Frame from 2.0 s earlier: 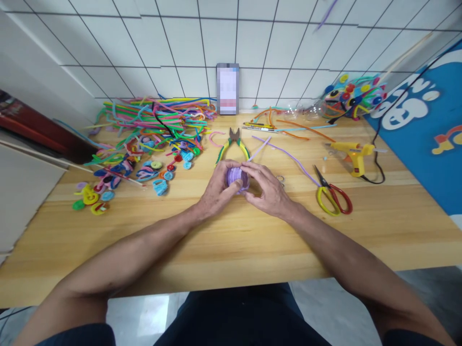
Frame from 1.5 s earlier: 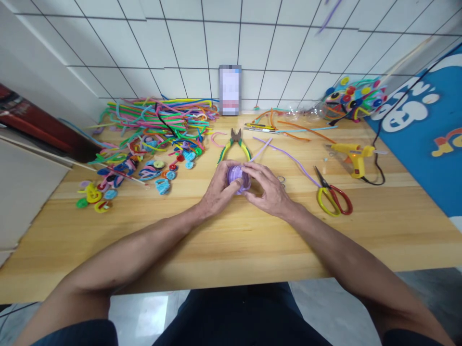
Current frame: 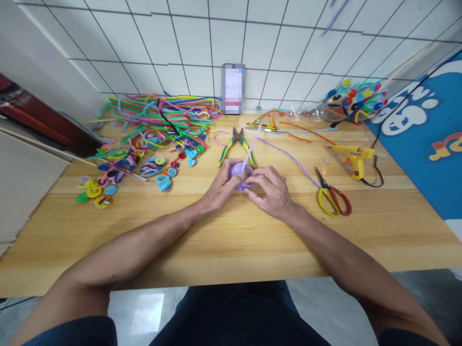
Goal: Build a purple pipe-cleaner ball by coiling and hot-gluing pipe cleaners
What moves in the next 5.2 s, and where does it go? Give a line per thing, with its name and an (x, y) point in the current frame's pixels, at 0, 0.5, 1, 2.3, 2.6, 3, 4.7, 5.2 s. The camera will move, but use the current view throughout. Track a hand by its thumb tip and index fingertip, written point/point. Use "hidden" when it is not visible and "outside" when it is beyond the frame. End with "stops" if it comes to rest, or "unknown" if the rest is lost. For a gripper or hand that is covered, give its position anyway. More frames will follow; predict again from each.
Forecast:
right hand: (246, 186)/(244, 185) (247, 186)/(243, 185) (248, 185)/(244, 183) (254, 183)/(250, 188) (255, 184)/(250, 189) (254, 183)/(249, 187) (271, 184)/(268, 186) (347, 162)/(358, 159)

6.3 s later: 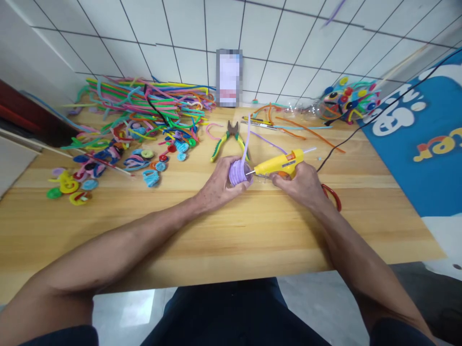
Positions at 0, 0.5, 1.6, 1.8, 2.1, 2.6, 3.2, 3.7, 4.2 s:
left hand: (248, 185)/(243, 161) (245, 182)/(244, 160) (244, 184)/(254, 156) (244, 185)/(254, 156) (244, 186)/(254, 155) (241, 185)/(247, 155) (239, 185)/(242, 155) stops

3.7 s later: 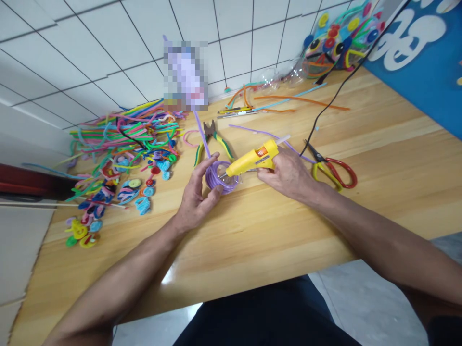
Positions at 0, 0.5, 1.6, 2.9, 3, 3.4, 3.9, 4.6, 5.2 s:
yellow hot glue gun: (256, 158) (257, 158) (344, 113) (335, 115) stops
left hand: (222, 189)/(213, 158) (221, 189)/(213, 157) (227, 189)/(224, 159) (229, 190)/(225, 168) (229, 190)/(225, 168) (230, 190)/(227, 169) (232, 189)/(227, 168) (229, 188)/(228, 169) (230, 195)/(227, 169)
right hand: (262, 167)/(258, 165) (262, 167)/(261, 166) (348, 119)/(361, 106) (219, 173)/(228, 162) (220, 174)/(229, 163) (220, 174)/(232, 165) (219, 178)/(232, 167) stops

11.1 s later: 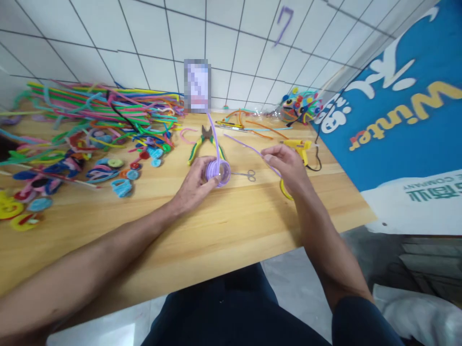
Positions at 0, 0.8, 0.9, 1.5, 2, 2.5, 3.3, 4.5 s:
yellow hot glue gun: (300, 147) (297, 138) (293, 131) (252, 154) (247, 159) stops
right hand: (263, 157)/(266, 155) (294, 147)/(295, 145) (286, 144)/(285, 145) (245, 165)/(251, 167) (247, 168)/(249, 170) (248, 168)/(247, 166) stops

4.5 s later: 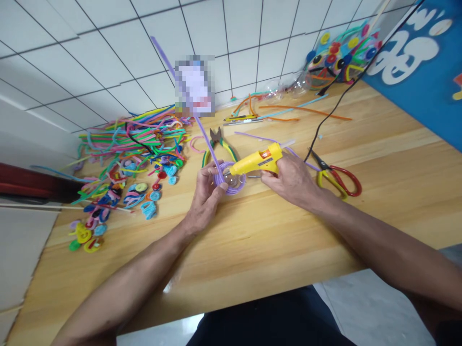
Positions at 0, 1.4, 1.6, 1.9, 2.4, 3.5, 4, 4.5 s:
yellow hot glue gun: (259, 161) (265, 164) (267, 163) (266, 163) (261, 165) (359, 119) (319, 137) (319, 137)
left hand: (226, 186)/(219, 173) (231, 185)/(227, 174) (232, 187)/(231, 171) (232, 188)/(236, 171) (232, 186)/(236, 172) stops
right hand: (266, 170)/(263, 168) (271, 174)/(278, 178) (271, 171)/(279, 176) (270, 170)/(278, 175) (268, 172)/(274, 175) (350, 129)/(355, 126) (300, 155)/(304, 147) (224, 171)/(235, 163)

